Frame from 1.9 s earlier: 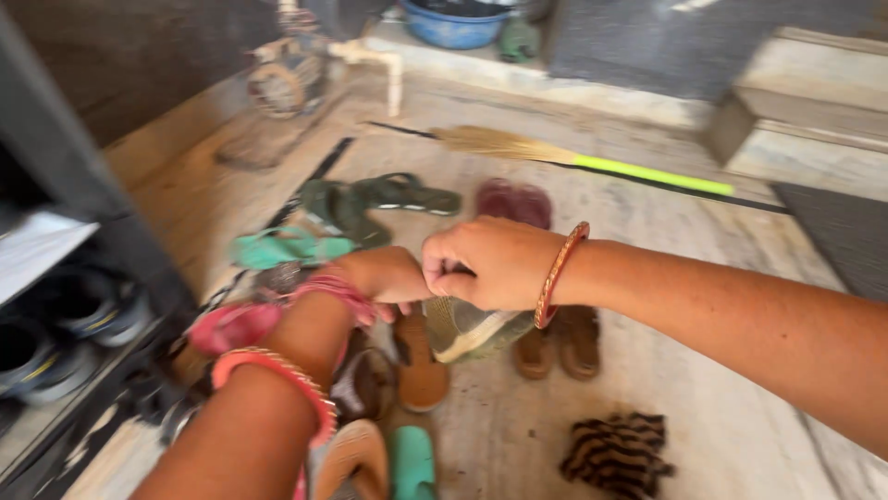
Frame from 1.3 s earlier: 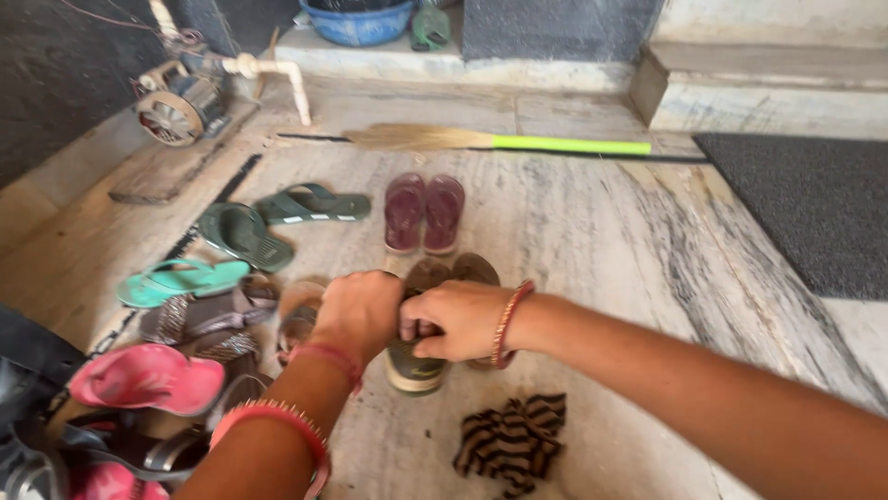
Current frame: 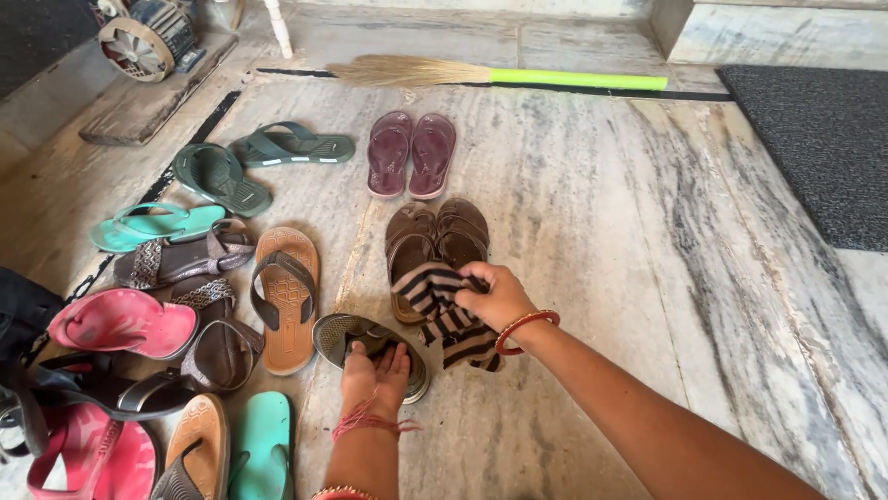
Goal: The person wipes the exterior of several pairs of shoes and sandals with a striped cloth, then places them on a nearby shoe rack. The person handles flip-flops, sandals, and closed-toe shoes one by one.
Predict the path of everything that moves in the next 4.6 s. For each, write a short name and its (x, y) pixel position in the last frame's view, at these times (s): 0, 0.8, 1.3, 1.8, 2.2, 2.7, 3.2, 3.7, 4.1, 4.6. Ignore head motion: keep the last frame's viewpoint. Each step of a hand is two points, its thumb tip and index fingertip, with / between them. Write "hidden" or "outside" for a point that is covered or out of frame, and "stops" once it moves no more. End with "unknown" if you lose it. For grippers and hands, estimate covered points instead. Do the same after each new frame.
olive green sneaker: (364, 347) (421, 272) (434, 281) (440, 289) (420, 291) (403, 304) (430, 298) (440, 276) (447, 294) (427, 312)
black and tan striped cloth: (451, 312) (416, 201) (440, 223) (437, 268) (508, 215) (435, 227) (451, 237) (463, 217) (451, 230) (450, 301)
left hand: (356, 342)/(374, 341) (385, 242)/(406, 229) (388, 257)/(435, 240) (392, 247)/(445, 243) (445, 305)/(454, 301) (457, 311)/(456, 329) (372, 229)/(435, 226) (376, 241)/(441, 234) (408, 269)/(444, 254) (371, 273)/(432, 265)
right hand: (457, 297)/(455, 282) (423, 218)/(438, 186) (438, 244)/(432, 206) (450, 293)/(451, 267) (524, 216)/(520, 190) (450, 259)/(414, 261) (426, 280)/(421, 246) (462, 252)/(474, 234) (462, 218)/(474, 208) (445, 287)/(448, 291)

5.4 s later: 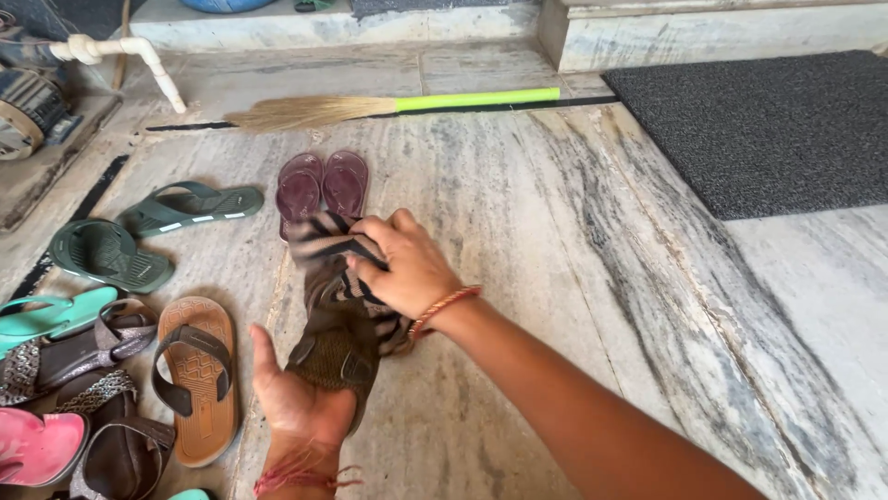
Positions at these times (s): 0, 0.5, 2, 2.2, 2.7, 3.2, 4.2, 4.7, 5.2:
olive green sneaker: (340, 347) (327, 346) (260, 312) (278, 325) (322, 300) (304, 313) (287, 337) (305, 336) (300, 329)
black and tan striped cloth: (344, 264) (333, 301) (312, 370) (413, 382) (397, 368) (303, 285) (334, 381) (310, 287) (335, 328)
left hand: (250, 323)/(331, 295) (276, 329)/(319, 300) (235, 362)/(256, 328) (229, 359)/(243, 330) (305, 299)/(338, 305) (284, 307)/(316, 291) (233, 334)/(256, 314) (290, 311)/(317, 294) (268, 304)/(303, 300)
right hand: (353, 269)/(357, 250) (347, 329)/(358, 307) (325, 410)/(321, 381) (380, 387)/(386, 360) (363, 308)/(362, 329) (308, 326)/(334, 277) (356, 413)/(344, 374) (299, 318)/(304, 277) (305, 362)/(320, 304)

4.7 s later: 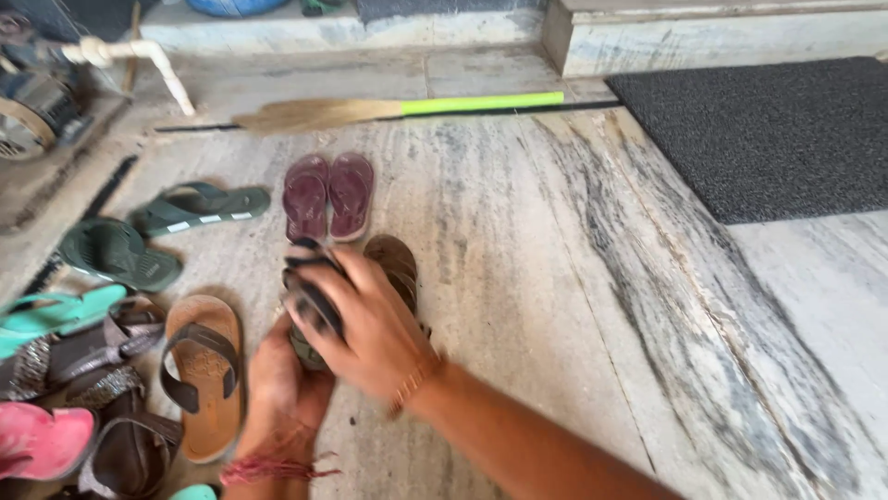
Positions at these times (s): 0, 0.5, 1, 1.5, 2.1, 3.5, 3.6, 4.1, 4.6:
olive green sneaker: (308, 333) (303, 327) (358, 319) (370, 328) (278, 342) (319, 352) (307, 351) (354, 307) (328, 357)
black and tan striped cloth: (314, 285) (338, 324) (402, 288) (429, 296) (411, 298) (353, 307) (342, 313) (292, 344) (373, 313)
left hand: (294, 309)/(321, 292) (272, 302)/(307, 299) (378, 316)/(359, 364) (301, 308)/(355, 299) (324, 328)/(337, 337) (219, 309)/(337, 300) (196, 316)/(294, 308) (212, 330)/(293, 313) (249, 318)/(338, 300)
right hand: (302, 315)/(308, 275) (308, 358)/(323, 301) (342, 229)/(354, 226) (394, 287)/(410, 260) (380, 296)/(393, 261) (350, 359)/(338, 310) (343, 359)/(336, 314) (273, 372)/(277, 329) (367, 313)/(370, 293)

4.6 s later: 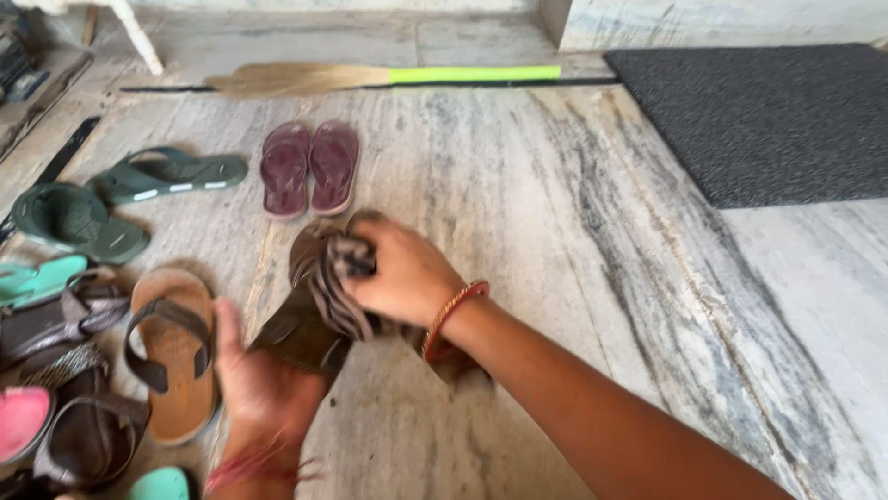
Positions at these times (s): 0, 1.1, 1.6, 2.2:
olive green sneaker: (305, 331) (372, 326) (337, 306) (368, 256)
black and tan striped cloth: (354, 285) (372, 126) (351, 288) (426, 427)
left hand: (217, 288)/(317, 271) (319, 302)/(376, 287) (266, 284)/(324, 264) (309, 247)/(342, 226)
right hand: (348, 285)/(351, 264) (397, 134)/(397, 72) (340, 360)/(342, 322) (387, 357)/(393, 305)

